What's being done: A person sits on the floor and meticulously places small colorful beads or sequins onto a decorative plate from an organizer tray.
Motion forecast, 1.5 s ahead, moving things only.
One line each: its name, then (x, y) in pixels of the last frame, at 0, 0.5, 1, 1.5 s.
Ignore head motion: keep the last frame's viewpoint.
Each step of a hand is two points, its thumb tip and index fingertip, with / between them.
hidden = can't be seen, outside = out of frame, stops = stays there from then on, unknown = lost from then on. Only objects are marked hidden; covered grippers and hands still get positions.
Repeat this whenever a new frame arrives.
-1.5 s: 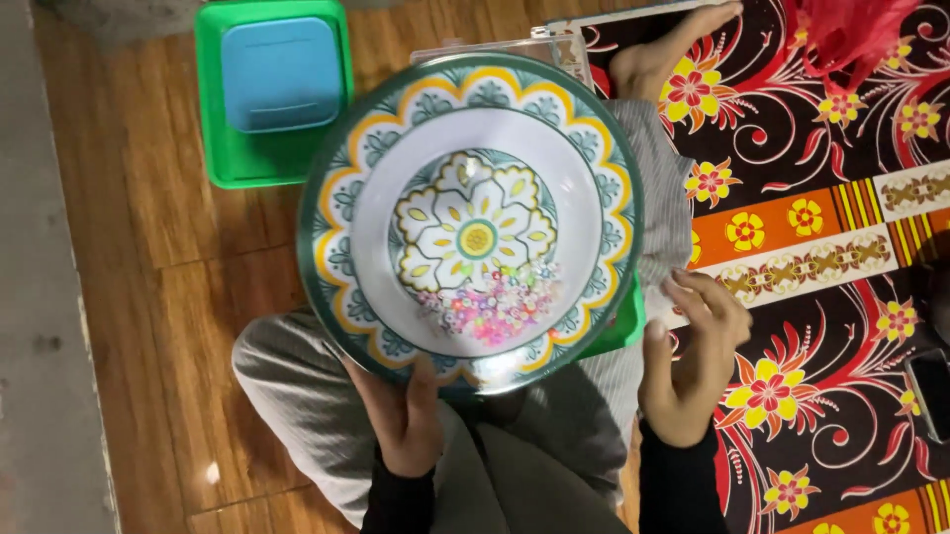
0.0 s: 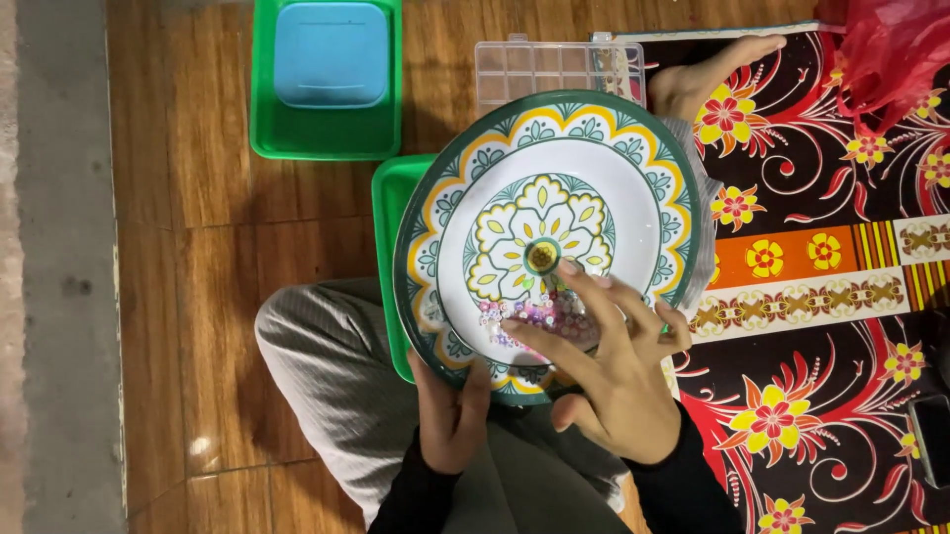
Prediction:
right hand: (543, 423)/(511, 321) (561, 409)/(535, 325) (552, 419)/(515, 329) (532, 410)/(510, 329)

